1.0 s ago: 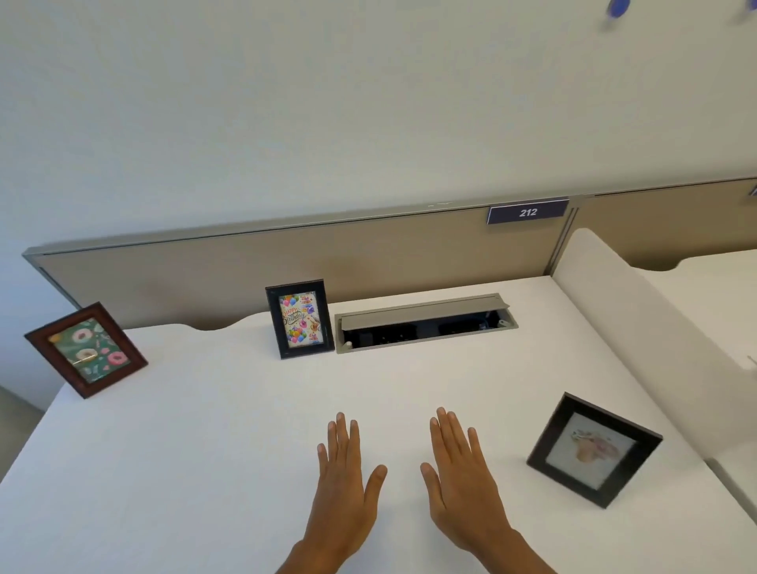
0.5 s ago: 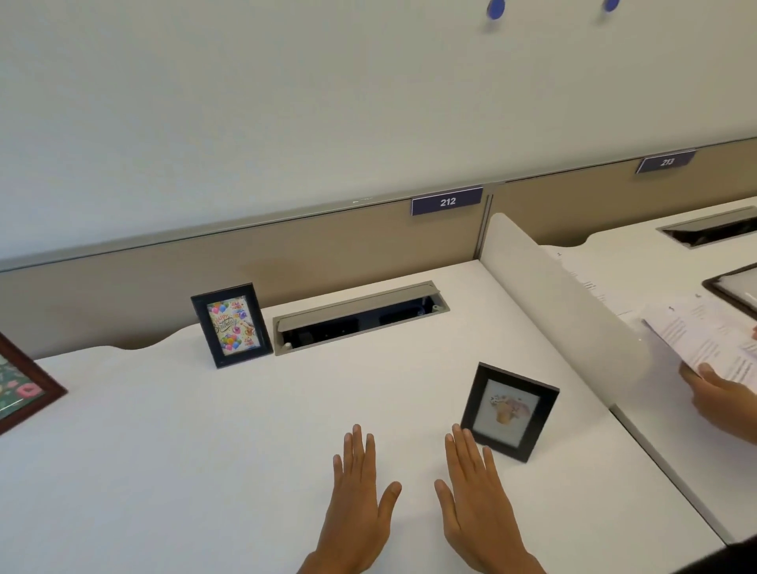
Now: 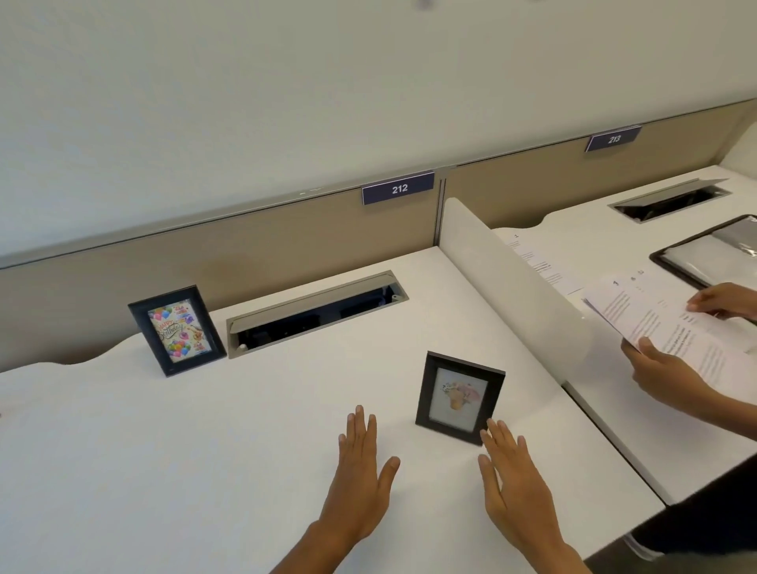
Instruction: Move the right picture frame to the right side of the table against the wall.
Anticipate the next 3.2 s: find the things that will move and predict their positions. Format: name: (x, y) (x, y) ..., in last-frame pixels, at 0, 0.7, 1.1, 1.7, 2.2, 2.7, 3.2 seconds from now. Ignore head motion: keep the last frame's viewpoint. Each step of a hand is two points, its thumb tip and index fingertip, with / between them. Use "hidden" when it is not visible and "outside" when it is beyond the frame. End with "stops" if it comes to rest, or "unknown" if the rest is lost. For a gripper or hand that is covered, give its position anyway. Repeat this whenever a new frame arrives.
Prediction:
black picture frame with flower pot print: (459, 398) (459, 397) (459, 399) (450, 334) (438, 264) (434, 259) (432, 259)
left hand: (393, 456)/(369, 413) (416, 380)/(418, 369) (418, 371)/(424, 362) (415, 304)/(421, 302) (409, 248)/(417, 252) (407, 243)/(411, 245) (405, 245)/(407, 250)

